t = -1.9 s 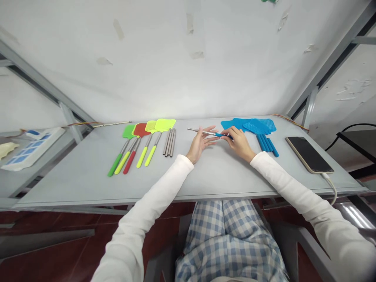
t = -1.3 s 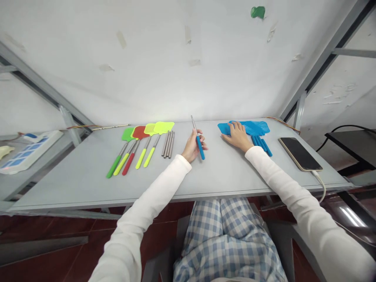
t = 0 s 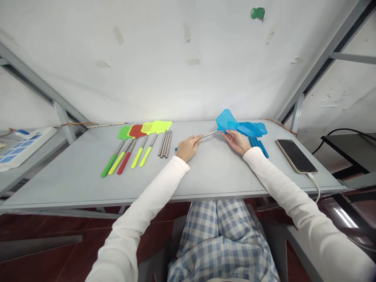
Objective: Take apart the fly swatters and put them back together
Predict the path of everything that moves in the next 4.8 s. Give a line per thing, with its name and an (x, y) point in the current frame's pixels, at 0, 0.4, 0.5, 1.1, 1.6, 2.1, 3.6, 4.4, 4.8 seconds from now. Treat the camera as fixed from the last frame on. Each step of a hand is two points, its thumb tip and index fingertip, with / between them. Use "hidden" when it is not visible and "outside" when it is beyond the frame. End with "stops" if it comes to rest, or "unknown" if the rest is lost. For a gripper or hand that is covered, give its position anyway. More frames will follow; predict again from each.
metal telescopic rod: (207, 135) (208, 135) (208, 134) (208, 134) (206, 136) (206, 137) (153, 136) (159, 137) (167, 139)
blue handle grip: (179, 148) (178, 149) (178, 149) (178, 149) (176, 149) (175, 149) hidden hidden (156, 156)
blue swatter head: (227, 121) (227, 120) (228, 120) (226, 123) (229, 123) (228, 126) (158, 121) (170, 126) (176, 126)
metal telescopic rod: (169, 145) (169, 145) (169, 145) (169, 145) (169, 145) (169, 145) (169, 145) (169, 145) (176, 138)
left hand: (200, 141)/(202, 136) (200, 141)/(202, 136) (200, 141)/(202, 136) (200, 141)/(202, 136) (198, 141)/(202, 136) (199, 142)/(202, 136) (153, 146)/(150, 134) (169, 143)/(163, 139) (175, 145)/(171, 142)
right hand: (226, 131)/(231, 130) (225, 132)/(232, 130) (226, 132)/(232, 131) (224, 133)/(229, 131) (223, 136)/(228, 135) (220, 137)/(223, 138) (229, 129)/(224, 131) (226, 133)/(223, 135) (225, 133)/(223, 135)

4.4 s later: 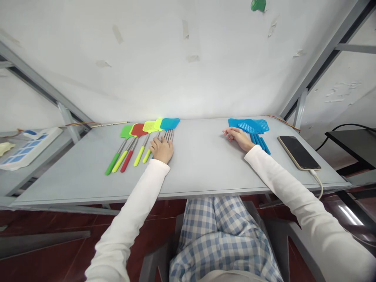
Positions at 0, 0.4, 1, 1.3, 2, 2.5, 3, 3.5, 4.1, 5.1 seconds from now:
metal telescopic rod: hidden hidden hidden (174, 135) (207, 132) (205, 130) (201, 130) (202, 129) (201, 124) (215, 130)
blue handle grip: hidden hidden hidden hidden hidden (239, 138) (226, 130) (223, 131) (205, 139) (186, 137)
blue swatter head: (236, 123) (236, 123) (236, 123) (236, 123) (236, 123) (236, 123) (236, 123) (236, 123) (236, 124) (236, 114)
metal telescopic rod: (173, 136) (176, 135) (191, 143) (199, 143) (230, 144) stops
metal telescopic rod: hidden hidden (186, 142) (187, 144) (217, 145) stops
metal telescopic rod: hidden hidden (189, 142) (194, 142) (219, 143) stops
left hand: (170, 141)/(164, 137) (176, 143)/(171, 140) (184, 142)/(177, 137) (176, 145)/(176, 139) (207, 133)/(209, 132) (209, 130)/(209, 129) (204, 126)/(205, 128) (208, 128)/(211, 126) (204, 123)/(205, 134) (208, 134)/(211, 131)
right hand: (226, 130)/(224, 132) (226, 130)/(223, 133) (225, 131)/(223, 133) (225, 132)/(223, 134) (249, 132)/(250, 131) (234, 140)/(241, 135) (229, 131)/(227, 130) (224, 133)/(223, 132) (237, 126)/(238, 123) (238, 120)/(238, 124)

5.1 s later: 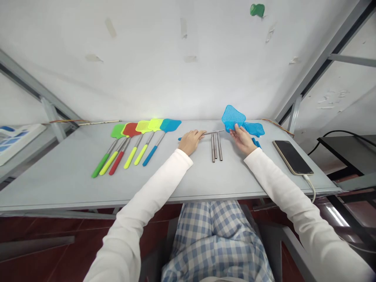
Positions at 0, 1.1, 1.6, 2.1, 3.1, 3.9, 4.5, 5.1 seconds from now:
metal telescopic rod: (211, 132) (211, 131) (209, 132) (200, 131) (173, 137) stops
blue handle grip: (181, 139) (178, 142) (176, 144) (174, 147) (169, 153) stops
blue swatter head: (233, 118) (234, 120) (232, 122) (216, 114) (177, 124) stops
metal telescopic rod: (220, 146) (220, 146) (220, 146) (219, 146) (221, 135) (211, 135) (205, 134) (204, 134)
blue handle grip: hidden hidden hidden (252, 146) (252, 146) (243, 146) (236, 146) (227, 137)
left hand: (204, 137)/(207, 134) (201, 136)/(205, 131) (202, 136)/(204, 132) (196, 139)/(198, 129) (202, 159)/(206, 154) (209, 130)/(211, 134) (202, 132)/(205, 133) (199, 132)/(202, 132)
right hand: (235, 123)/(235, 127) (227, 130)/(230, 132) (225, 132)/(226, 133) (218, 138)/(219, 136) (224, 141)/(223, 131) (239, 134)/(240, 133) (230, 142)/(230, 137) (225, 138)/(224, 137)

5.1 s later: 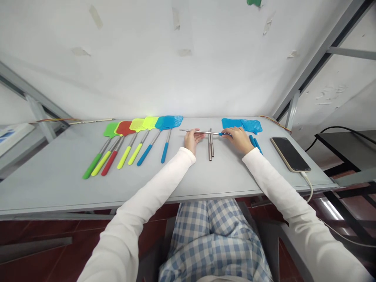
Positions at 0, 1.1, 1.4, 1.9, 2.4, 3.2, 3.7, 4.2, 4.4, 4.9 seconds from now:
metal telescopic rod: (200, 132) (179, 112) (209, 127) (213, 130) (213, 130) (213, 128) (211, 129) (193, 126) (191, 131) (187, 131)
blue handle grip: (224, 134) (188, 144) hidden hidden hidden (178, 143) (176, 144) (196, 151) (197, 151) hidden
blue swatter head: (232, 123) (230, 123) (229, 125) (230, 120) (232, 116) (236, 115) (232, 117) (190, 109) (189, 121) (189, 121)
left hand: (195, 130)/(199, 130) (183, 118)/(188, 123) (205, 134)/(205, 132) (204, 138)/(208, 134) (204, 137)/(208, 134) (206, 135)/(207, 131) (205, 134)/(207, 132) (197, 135)/(194, 129) (198, 142)/(193, 133) (192, 148)/(191, 138)
right hand: (222, 135)/(221, 134) (223, 130)/(231, 123) (223, 132)/(228, 128) (237, 124)/(236, 120) (229, 123)/(233, 124) (225, 126)/(229, 129) (221, 127)/(225, 129) (227, 125)/(226, 127) (223, 130)/(221, 132) (209, 145)/(213, 140)

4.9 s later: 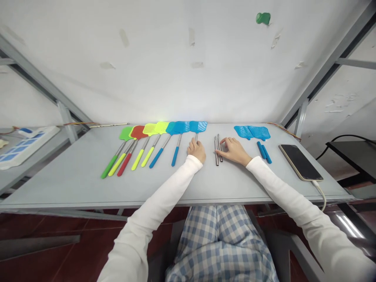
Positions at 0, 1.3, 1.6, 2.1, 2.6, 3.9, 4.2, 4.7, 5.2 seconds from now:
metal telescopic rod: (196, 136) (187, 144) stops
metal telescopic rod: (216, 151) (218, 151) (216, 152) (210, 141) (204, 131) (210, 122) (211, 117) (224, 134) (222, 134)
blue handle grip: (261, 150) hidden hidden (232, 141) (228, 141) (220, 146) (209, 148) (191, 143) hidden
blue swatter head: (243, 132) (243, 132) (243, 132) (243, 132) (243, 132) (243, 132) (241, 131) (235, 136) (241, 121)
left hand: (200, 153)/(200, 143) (218, 142)/(214, 143) (217, 144)/(212, 146) (210, 137)/(208, 140) (204, 127)/(202, 130) (216, 129)/(215, 133) (212, 126)/(213, 129) (216, 138)/(216, 135) (213, 137)/(214, 134)
right hand: (217, 151)/(220, 145) (253, 138)/(250, 138) (239, 144)/(236, 138) (230, 143)/(231, 142) (223, 142)/(224, 141) (231, 135)/(229, 135) (234, 141)/(239, 135) (231, 140)/(238, 135) (249, 123)/(248, 129)

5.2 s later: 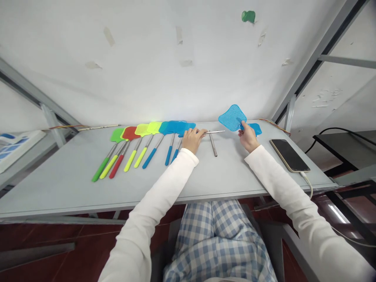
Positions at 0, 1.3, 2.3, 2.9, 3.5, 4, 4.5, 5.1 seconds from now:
metal telescopic rod: (214, 132) (216, 132) (191, 137) (189, 138) stops
blue handle grip: hidden (182, 144) hidden hidden hidden hidden hidden (189, 148)
blue swatter head: (233, 118) (237, 120) (190, 125) (187, 127) stops
metal telescopic rod: (213, 145) (213, 145) (212, 143) (219, 145) (212, 141) (203, 131) (202, 130) (206, 131)
blue handle grip: (256, 148) (256, 148) (256, 148) (244, 148) (231, 149) (228, 138) (227, 136) (224, 135)
left hand: (206, 135)/(206, 132) (208, 137)/(209, 133) (195, 148)/(198, 145) (201, 150)/(198, 150) (214, 140)/(212, 145) (210, 132)/(208, 131) (210, 132)/(207, 131) (219, 131)/(220, 134)
right hand: (240, 119)/(240, 125) (228, 129)/(230, 128) (216, 142)/(212, 139) (241, 131)/(243, 130) (221, 138)/(221, 134) (224, 140)/(223, 137) (223, 137)/(219, 129) (221, 136)/(219, 126)

